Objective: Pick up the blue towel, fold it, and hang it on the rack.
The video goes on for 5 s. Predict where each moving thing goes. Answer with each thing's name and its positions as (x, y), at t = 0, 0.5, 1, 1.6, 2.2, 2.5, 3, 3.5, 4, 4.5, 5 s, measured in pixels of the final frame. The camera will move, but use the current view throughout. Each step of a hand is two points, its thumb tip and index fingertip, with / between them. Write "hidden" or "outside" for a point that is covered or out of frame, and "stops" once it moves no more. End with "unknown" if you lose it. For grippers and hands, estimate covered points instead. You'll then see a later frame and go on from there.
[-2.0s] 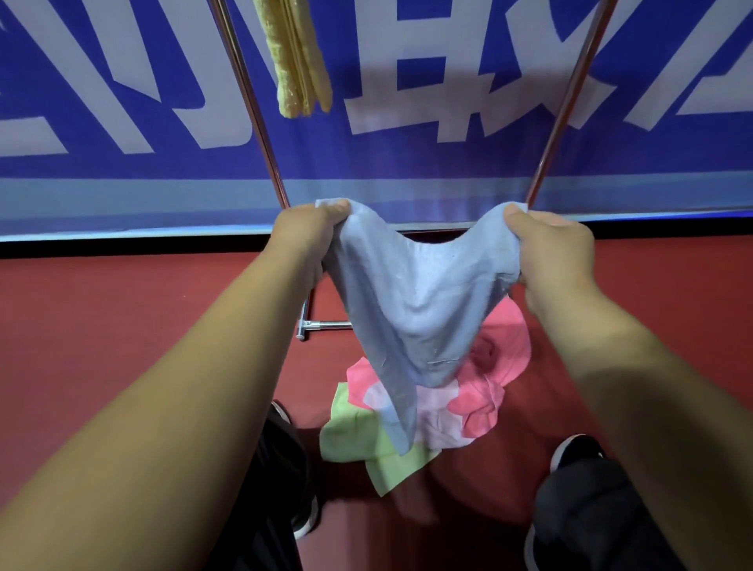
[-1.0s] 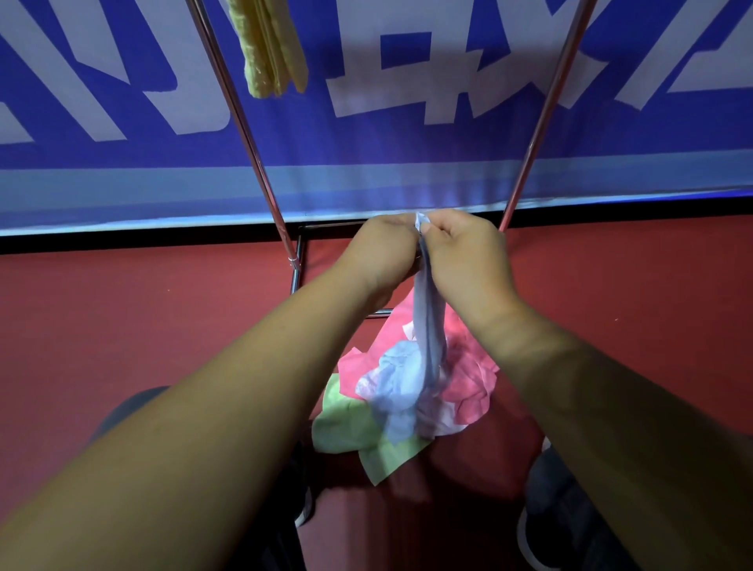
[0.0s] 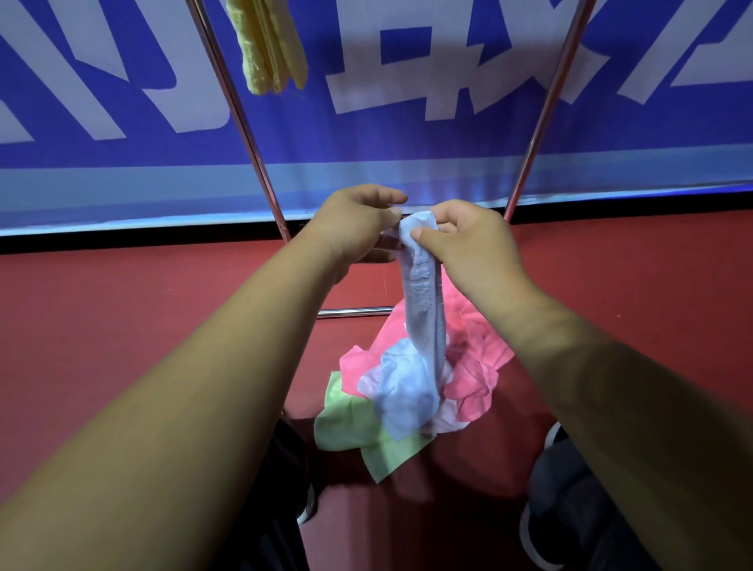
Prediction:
light blue towel: (421, 336) (428, 309) (418, 196) (428, 88) (371, 188) (393, 207) (442, 219) (444, 238) (448, 241) (446, 261) (439, 254)
left hand: (397, 225)/(405, 203) (375, 238)/(365, 245) outside unknown
right hand: (418, 231)/(420, 229) (449, 199)/(451, 217) outside unknown

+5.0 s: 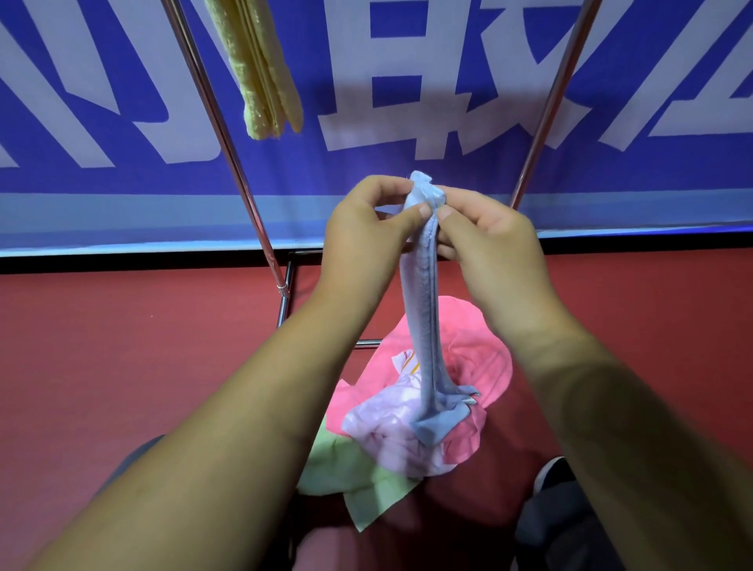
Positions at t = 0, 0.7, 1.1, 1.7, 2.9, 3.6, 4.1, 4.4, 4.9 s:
light blue towel: (424, 312) (438, 294) (441, 275) (431, 317) (436, 286) (438, 238) (440, 275) (429, 252) (422, 269)
left hand: (421, 210)/(413, 191) (428, 212)/(424, 215) (432, 172)/(427, 180) (411, 207)/(438, 266) (386, 191)/(393, 182) (386, 175)/(390, 164) (426, 209)/(405, 156) (412, 215)/(392, 130) (405, 223)/(407, 177)
right hand: (442, 215)/(421, 194) (481, 192)/(456, 195) (475, 178)/(459, 220) (469, 224)/(467, 239) (463, 223)/(463, 238) (471, 208)/(467, 214) (470, 207)/(465, 208) (458, 214)/(460, 213) (447, 228)/(447, 249)

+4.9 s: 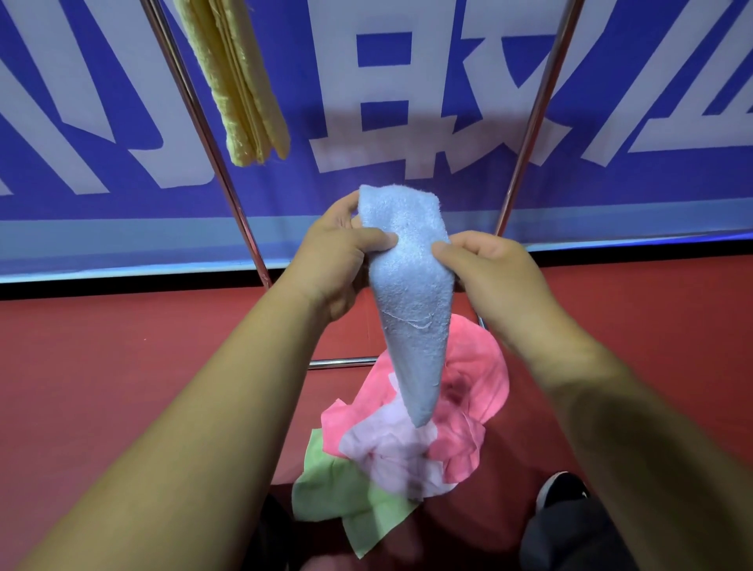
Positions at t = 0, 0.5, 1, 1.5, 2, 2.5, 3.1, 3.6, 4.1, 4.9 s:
light blue towel: (412, 288) (420, 313) (459, 331) (422, 296) (440, 327) (440, 275) (440, 323) (411, 329) (384, 225) outside
left hand: (394, 243)/(394, 200) (407, 241)/(416, 245) (442, 275)/(436, 271) (402, 235)/(403, 229) (387, 262)/(390, 274) (423, 295)/(423, 295) (398, 292)/(397, 283) (355, 265)/(365, 251) outside outside
right hand: (435, 248)/(436, 268) (447, 246)/(445, 270) (477, 238)/(477, 257) (455, 252)/(440, 209) (460, 258)/(447, 218) (476, 254)/(479, 207) (470, 288)/(474, 292) (429, 296)/(430, 274) outside outside

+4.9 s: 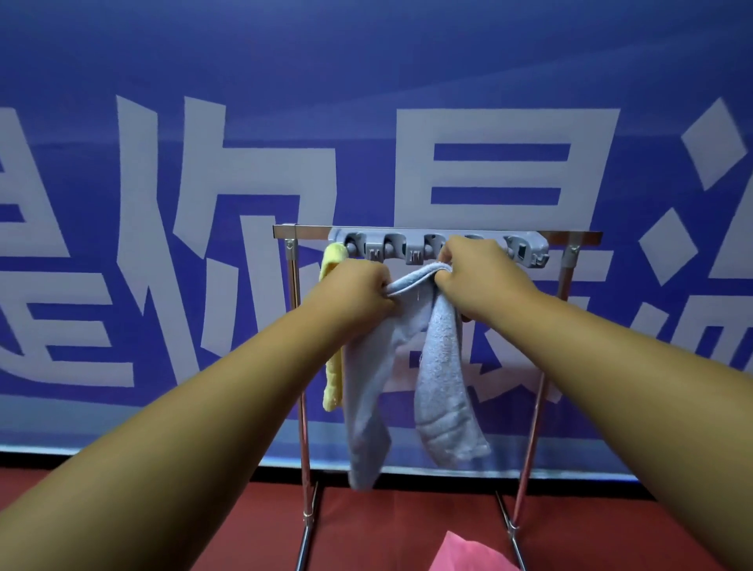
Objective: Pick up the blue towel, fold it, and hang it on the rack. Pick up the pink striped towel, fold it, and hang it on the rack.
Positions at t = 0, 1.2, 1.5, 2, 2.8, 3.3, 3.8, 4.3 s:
light blue towel: (418, 330) (367, 325) (375, 334) (372, 310) (374, 325) (380, 400) stops
left hand: (394, 298)/(378, 299) (367, 257)/(361, 259) (361, 281)/(361, 252) (368, 316)/(365, 324) (369, 424)/(366, 425) outside outside outside
right hand: (446, 266)/(444, 269) (399, 269)/(402, 277) (388, 286)/(395, 296) (377, 331)/(379, 335) (404, 425)/(395, 419) outside outside outside

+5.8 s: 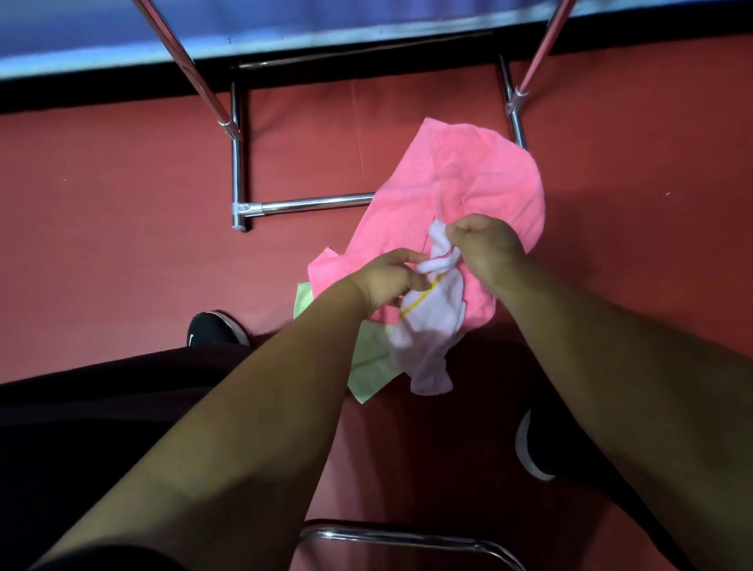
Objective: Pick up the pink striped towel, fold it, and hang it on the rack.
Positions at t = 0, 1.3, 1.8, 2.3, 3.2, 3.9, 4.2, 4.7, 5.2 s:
left hand: (420, 290)/(428, 265) (433, 41)/(378, 81) (442, 110)/(453, 58) (298, 98)/(330, 90) outside (467, 11)/outside (448, 20)/(471, 11) outside unknown
right hand: (449, 230)/(447, 240) outside outside (477, 76)/(490, 92) outside outside outside outside unknown

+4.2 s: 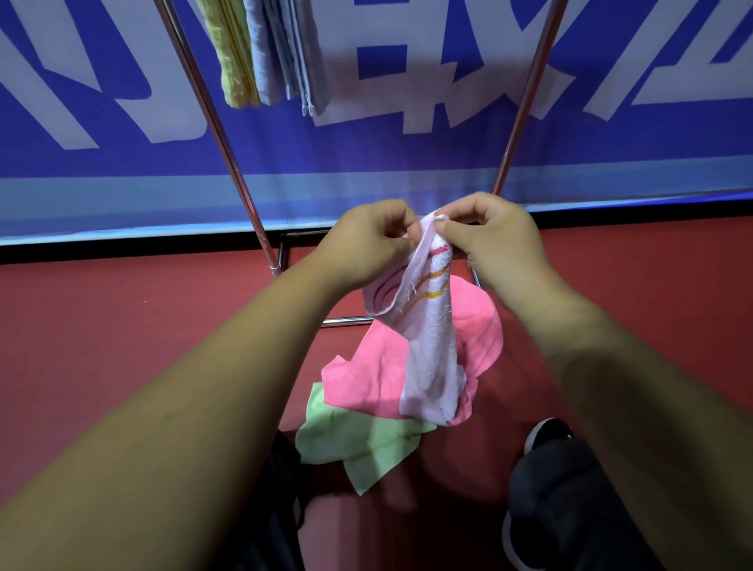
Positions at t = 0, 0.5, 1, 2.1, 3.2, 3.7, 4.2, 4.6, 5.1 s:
pale pink striped towel: (426, 318) (437, 285) (428, 229) (430, 200) (419, 289) (431, 303) (424, 308) (420, 296) (442, 283)
left hand: (406, 242)/(413, 241) (385, 226)/(367, 225) (356, 122)/(366, 117) (335, 83)/(347, 71) (366, 171)/(380, 170) (426, 175)/(437, 175) (430, 194)/(432, 170) (447, 182)/(404, 161) (446, 174)/(443, 176)
right hand: (441, 227)/(440, 224) (489, 194)/(491, 174) (526, 105)/(528, 98) (543, 62)/(532, 55) (479, 158)/(469, 161) (454, 171)/(443, 175) (449, 187)/(431, 177) (452, 180)/(441, 172) (497, 148)/(486, 141)

